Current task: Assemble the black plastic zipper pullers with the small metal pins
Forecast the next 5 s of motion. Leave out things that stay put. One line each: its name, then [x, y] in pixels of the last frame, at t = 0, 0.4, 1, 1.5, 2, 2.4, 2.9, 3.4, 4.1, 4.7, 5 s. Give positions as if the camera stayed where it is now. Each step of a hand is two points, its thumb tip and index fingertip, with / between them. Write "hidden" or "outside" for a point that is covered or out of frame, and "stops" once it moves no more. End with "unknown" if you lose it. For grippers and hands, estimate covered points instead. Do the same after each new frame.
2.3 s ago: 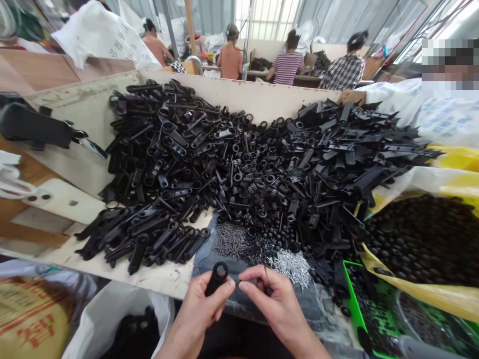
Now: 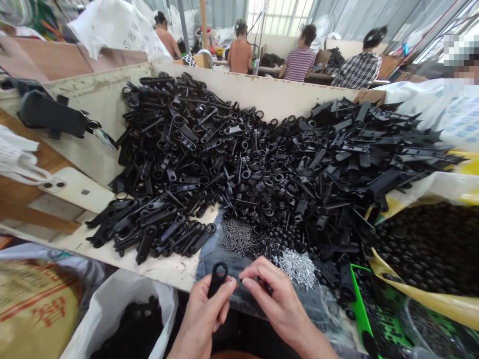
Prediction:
black plastic puller with ring end: [217, 279] [220, 285] [230, 288] [231, 288] [241, 291] [244, 300] [243, 294] [242, 290] stops
thin metal pick tool: [266, 284] [267, 290] [271, 289] [277, 289] [287, 296] [290, 296] [269, 297] [263, 308] [250, 293] stops
left hand: [238, 275]/[234, 286] [242, 280]/[237, 294] [249, 288]/[243, 301] [252, 288]/[244, 297] [261, 287]/[254, 297] [257, 299]/[259, 295] [246, 319]/[251, 284] [250, 292]/[255, 288] [249, 285]/[252, 293] [250, 286]/[248, 285] [252, 288]/[244, 280]
right hand: [246, 278]/[241, 286] [246, 282]/[241, 291] [252, 284]/[248, 296] [253, 289]/[250, 295] [262, 295]/[258, 293] [266, 293]/[263, 293] [251, 293]/[252, 295] [256, 297]/[245, 296] [264, 302]/[255, 308] [268, 309]/[253, 300] [268, 306]/[254, 299]

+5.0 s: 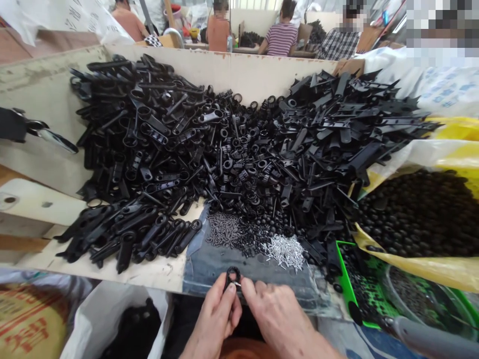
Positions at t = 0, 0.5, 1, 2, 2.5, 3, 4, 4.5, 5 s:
black plastic puller with ring end: [231, 282] [230, 285] [229, 287] [193, 276] [196, 274] [200, 261] [226, 272] stops
thin metal pick tool: [239, 284] [237, 287] [237, 290] [267, 259] [266, 197] [235, 188] hidden hidden hidden
left hand: [239, 281]/[234, 273] [235, 283]/[238, 279] [234, 284]/[238, 277] [202, 264]/[210, 259] [208, 257]/[210, 260] [206, 254]/[209, 239] [229, 262]/[234, 254] [231, 263]/[233, 251] [232, 263]/[239, 252]
right hand: [259, 294]/[245, 290] [255, 299]/[243, 289] [249, 305]/[241, 291] [266, 260]/[260, 264] [257, 192]/[253, 195] [235, 198]/[234, 202] [242, 299]/[231, 276] [239, 299]/[229, 277] [240, 304]/[235, 279]

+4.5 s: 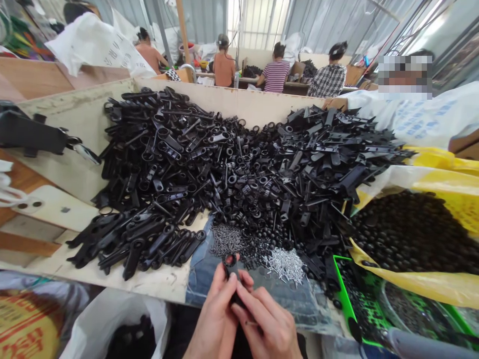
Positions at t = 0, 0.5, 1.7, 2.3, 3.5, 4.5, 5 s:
black plastic puller with ring end: [232, 279] [232, 277] hidden hidden [158, 249] stops
black plastic puller with ring end: hidden hidden hidden hidden [213, 259] [234, 299] [239, 288]
thin metal pick tool: hidden hidden [241, 231] [228, 193] [262, 226] [281, 289] [283, 295]
flat black plastic cover: [237, 288] [233, 282] hidden hidden [156, 252] stops
left hand: [236, 270]/[237, 260] [237, 271]/[242, 262] [166, 251]/[163, 228] [181, 232]/[188, 219] [217, 240]/[227, 241] [241, 283]/[250, 288] [246, 286]/[242, 272]
right hand: [243, 306]/[234, 283] [243, 311]/[239, 286] [227, 232]/[222, 235] [226, 199]/[227, 204] [243, 221]/[244, 221] [250, 286]/[245, 273] [255, 291]/[248, 278]

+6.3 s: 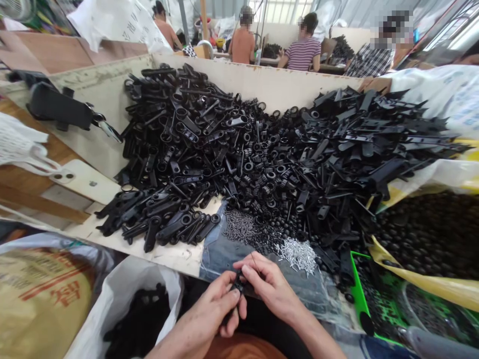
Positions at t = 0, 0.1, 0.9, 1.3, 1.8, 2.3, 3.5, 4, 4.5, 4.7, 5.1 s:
black plastic puller with ring end: [235, 293] [234, 294] [237, 308] [239, 284] [235, 251] [225, 251] [231, 257] [234, 257] [241, 276] [239, 275] [238, 288]
left hand: [245, 287]/[242, 276] [244, 287]/[238, 275] [251, 297]/[250, 295] [249, 285]/[247, 283] [234, 252]/[240, 251] [245, 248]/[237, 258] [250, 249]/[245, 262] [254, 254]/[246, 264] [254, 282]/[252, 269] [256, 282]/[252, 275] [250, 292]/[251, 279]
right hand: [242, 268]/[233, 269] [241, 276]/[231, 266] [252, 287]/[232, 273] [256, 283]/[245, 260] [262, 254]/[259, 261] [262, 258]/[255, 264] [252, 254]/[249, 255] [255, 262]/[249, 262] [263, 265]/[260, 265] [258, 272]/[256, 271] [253, 285]/[247, 280]

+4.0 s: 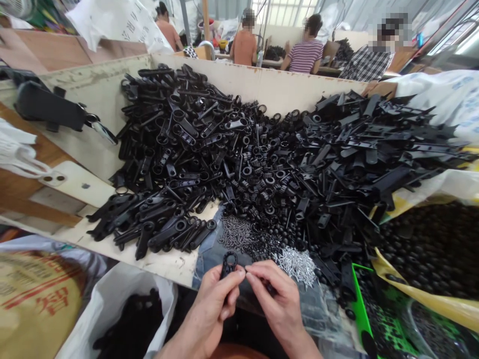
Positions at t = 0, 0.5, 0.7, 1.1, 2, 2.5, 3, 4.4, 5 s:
black plastic puller with ring end: [228, 269] [235, 290] [233, 288] [231, 303] [239, 286] [241, 286] [238, 284] [234, 280] [233, 276]
thin metal pick tool: hidden hidden hidden hidden hidden hidden hidden [246, 295] [243, 280]
left hand: [249, 267]/[241, 276] [248, 298]/[247, 282] [250, 298]/[247, 288] [243, 309]/[245, 293] [245, 301]/[238, 273] [246, 301]/[251, 284] [245, 301]/[248, 288] [246, 281]/[246, 287] [244, 276]/[244, 273]
right hand: [250, 275]/[244, 275] [259, 278]/[256, 278] [253, 286]/[250, 285] [247, 300]/[241, 296] [250, 287]/[246, 288] [255, 287]/[246, 292] [253, 286]/[244, 289] [254, 290]/[239, 282] [256, 286]/[245, 285]

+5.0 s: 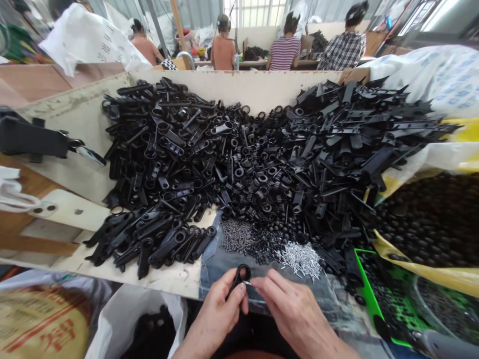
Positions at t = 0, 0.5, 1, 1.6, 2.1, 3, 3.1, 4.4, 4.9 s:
black plastic puller with ring end: [238, 281] [237, 282] [238, 284] [239, 287] [206, 266] [244, 284] [247, 284] [234, 274] [233, 273]
thin metal pick tool: [249, 283] [247, 285] [248, 291] hidden hidden [333, 231] [323, 257] hidden hidden
left hand: [248, 280]/[250, 276] [247, 280]/[250, 281] [247, 283]/[248, 287] [246, 284]/[247, 282] [219, 270]/[214, 258] [252, 273]/[258, 264] [248, 269]/[257, 265] [226, 264]/[237, 254] [241, 266]/[243, 258]
right hand: [262, 288]/[252, 288] [260, 288]/[251, 296] [256, 295]/[248, 306] [254, 293]/[249, 307] [277, 289]/[269, 293] [326, 246]/[326, 246] [308, 252]/[306, 251] [250, 302]/[238, 289] [250, 302]/[238, 285]

